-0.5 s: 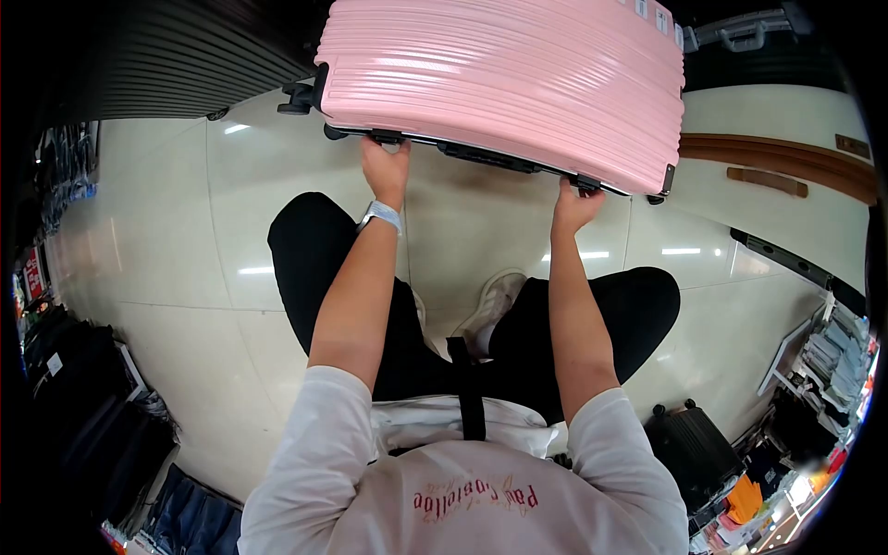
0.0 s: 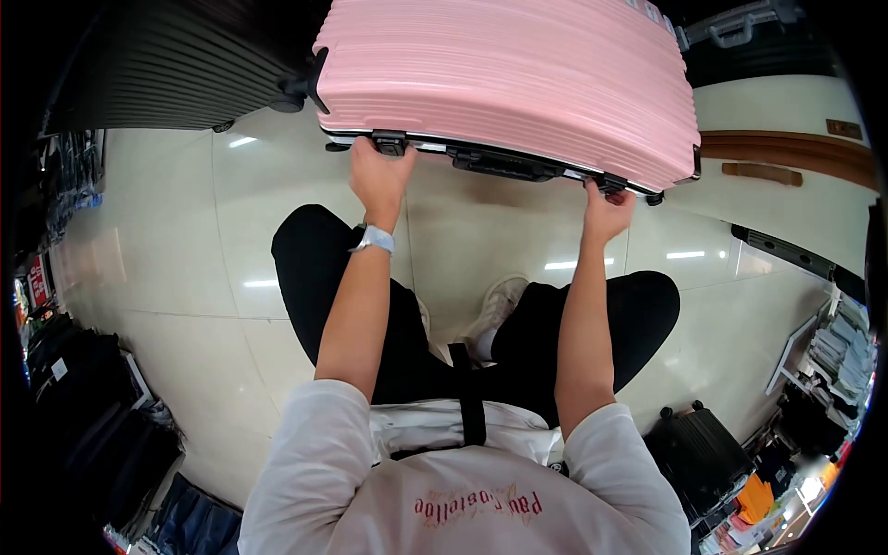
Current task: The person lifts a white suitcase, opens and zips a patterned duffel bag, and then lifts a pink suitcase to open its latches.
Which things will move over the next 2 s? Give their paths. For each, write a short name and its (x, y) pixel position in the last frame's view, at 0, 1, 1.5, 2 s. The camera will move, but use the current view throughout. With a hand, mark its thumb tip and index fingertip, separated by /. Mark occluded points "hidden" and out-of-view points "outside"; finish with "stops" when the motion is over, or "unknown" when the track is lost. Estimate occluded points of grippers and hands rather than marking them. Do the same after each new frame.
pink hard-shell suitcase: (508, 90) (462, 147) (463, 147) (484, 145)
left hand: (412, 144)/(378, 147) (362, 144)/(326, 140) (365, 137)/(348, 101) (367, 134)/(347, 101)
right hand: (592, 178)/(615, 188) (631, 188)/(661, 201) (630, 181)/(667, 161) (629, 178)/(655, 168)

